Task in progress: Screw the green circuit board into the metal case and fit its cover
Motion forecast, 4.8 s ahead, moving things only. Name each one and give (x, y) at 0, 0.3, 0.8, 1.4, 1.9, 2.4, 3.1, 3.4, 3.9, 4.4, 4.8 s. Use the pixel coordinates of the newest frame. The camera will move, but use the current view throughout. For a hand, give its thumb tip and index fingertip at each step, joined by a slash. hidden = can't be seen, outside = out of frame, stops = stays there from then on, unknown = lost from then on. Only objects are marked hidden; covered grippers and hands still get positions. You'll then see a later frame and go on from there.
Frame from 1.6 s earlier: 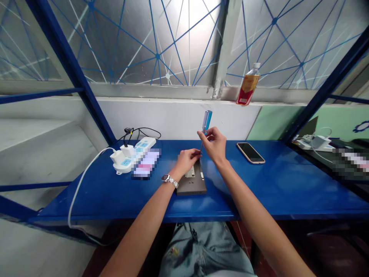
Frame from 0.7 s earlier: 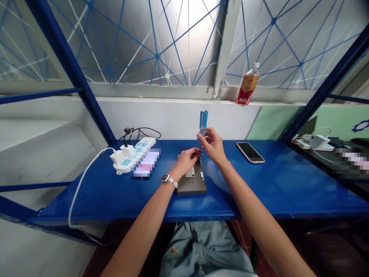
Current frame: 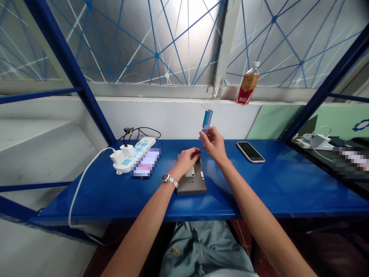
blue-handled screwdriver: (205, 129) (205, 128) (205, 129) (203, 128) (202, 129) (203, 129) (204, 129) (203, 129) (203, 129) (204, 129) (224, 130)
right hand: (202, 133)/(203, 133) (200, 133)/(204, 130) (203, 133)/(199, 132) (200, 143)/(198, 141) (199, 143)/(196, 143) (199, 144)/(196, 141) (198, 144)/(201, 144) (199, 144)/(196, 141) (198, 144)/(198, 140) (199, 143)/(199, 143) (214, 134)/(213, 138)

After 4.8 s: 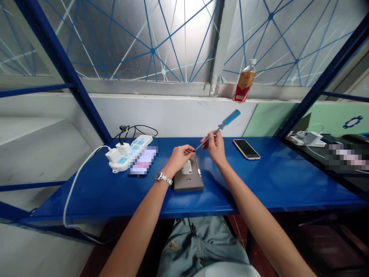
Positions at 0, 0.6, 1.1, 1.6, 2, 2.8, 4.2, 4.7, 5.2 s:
blue-handled screwdriver: (220, 128) (220, 137) (215, 155) (212, 158) (215, 165) (215, 165) (215, 165) (215, 165) (215, 145)
metal case with green circuit board: (188, 173) (188, 173) (188, 173) (192, 169) (193, 161) hidden (188, 165) (188, 169) (190, 170)
gray metal cover: hidden hidden hidden hidden hidden (197, 158) (183, 139) (188, 142) (185, 140)
left hand: (194, 153)/(195, 153) (161, 158)/(165, 158) (166, 154)/(168, 156) (183, 158)/(178, 153) (183, 154)/(180, 164) (187, 151)/(188, 153) (187, 161)/(179, 157) (182, 162)/(176, 152) (194, 147)/(194, 153)
right hand: (210, 132)/(210, 136) (212, 140)/(214, 143) (215, 159)/(214, 160) (209, 161)/(213, 158) (198, 162)/(198, 159) (207, 166)/(206, 160) (188, 145)/(188, 143) (201, 147)/(206, 142) (210, 135)/(212, 136)

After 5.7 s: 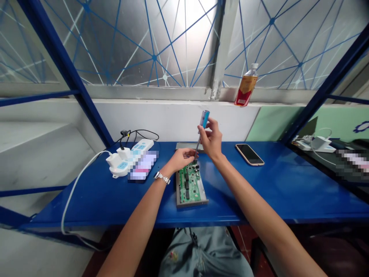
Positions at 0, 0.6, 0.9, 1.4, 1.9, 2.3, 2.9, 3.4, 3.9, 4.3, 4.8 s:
blue-handled screwdriver: (202, 130) (196, 134) (195, 134) (192, 135) (194, 135) stops
right hand: (200, 128)/(205, 119) (195, 132)/(197, 123) (196, 132)/(197, 123) (192, 134)/(195, 127) (189, 135)/(200, 139) (190, 135)/(190, 138) (194, 135)/(196, 138) (193, 136)/(198, 138) (192, 135)/(202, 139) (192, 136)/(196, 135) (192, 142)/(197, 144)

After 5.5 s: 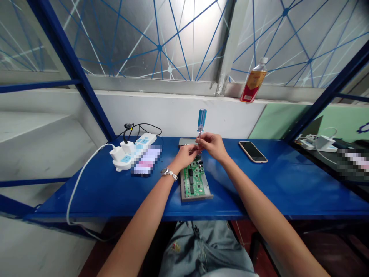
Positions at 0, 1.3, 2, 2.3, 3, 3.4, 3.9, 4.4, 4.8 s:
blue-handled screwdriver: (201, 129) (203, 129) (204, 129) (202, 130) (202, 128) (212, 126) (223, 130) stops
left hand: (200, 150)/(201, 152) (200, 152)/(199, 151) (201, 153)/(199, 153) (200, 153)/(200, 153) (199, 152)/(199, 152) (198, 151)/(197, 150) (193, 149)/(194, 150) (192, 148)/(192, 148) (175, 155)/(177, 155)
right hand: (196, 140)/(198, 142) (197, 140)/(200, 143) (197, 140)/(203, 144) (198, 139)/(194, 138) (199, 140)/(197, 138) (206, 133)/(205, 136) (216, 128)/(217, 134) stops

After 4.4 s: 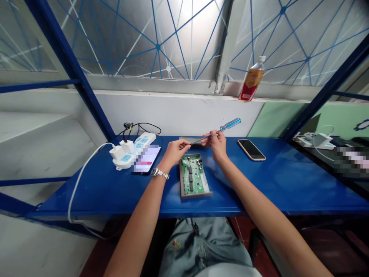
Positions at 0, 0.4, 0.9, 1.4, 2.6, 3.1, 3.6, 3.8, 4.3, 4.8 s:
blue-handled screwdriver: (219, 130) (221, 130) (211, 130) (195, 129) (191, 127) stops
metal case with green circuit board: (194, 175) (194, 175) (194, 175) (200, 179) (201, 175) stops
left hand: (191, 147)/(191, 146) (174, 154)/(176, 154) (175, 159)/(176, 155) (190, 165)/(189, 153) (189, 153)/(190, 149) (190, 150)/(193, 150) stops
right hand: (213, 128)/(212, 133) (214, 128)/(214, 133) (204, 133)/(204, 136) (190, 138)/(189, 137) (188, 137)/(190, 141) (186, 139)/(190, 142) (186, 128)/(197, 136) stops

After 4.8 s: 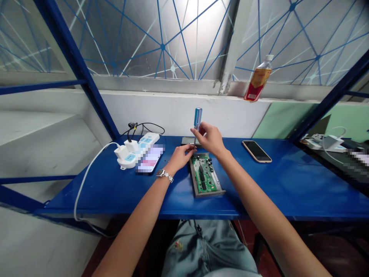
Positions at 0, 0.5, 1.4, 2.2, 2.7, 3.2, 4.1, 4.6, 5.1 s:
right hand: (192, 130)/(200, 135) (194, 131)/(195, 134) (193, 130)/(191, 132) (193, 141)/(194, 142) (193, 141)/(194, 139) (193, 142)/(195, 140) stops

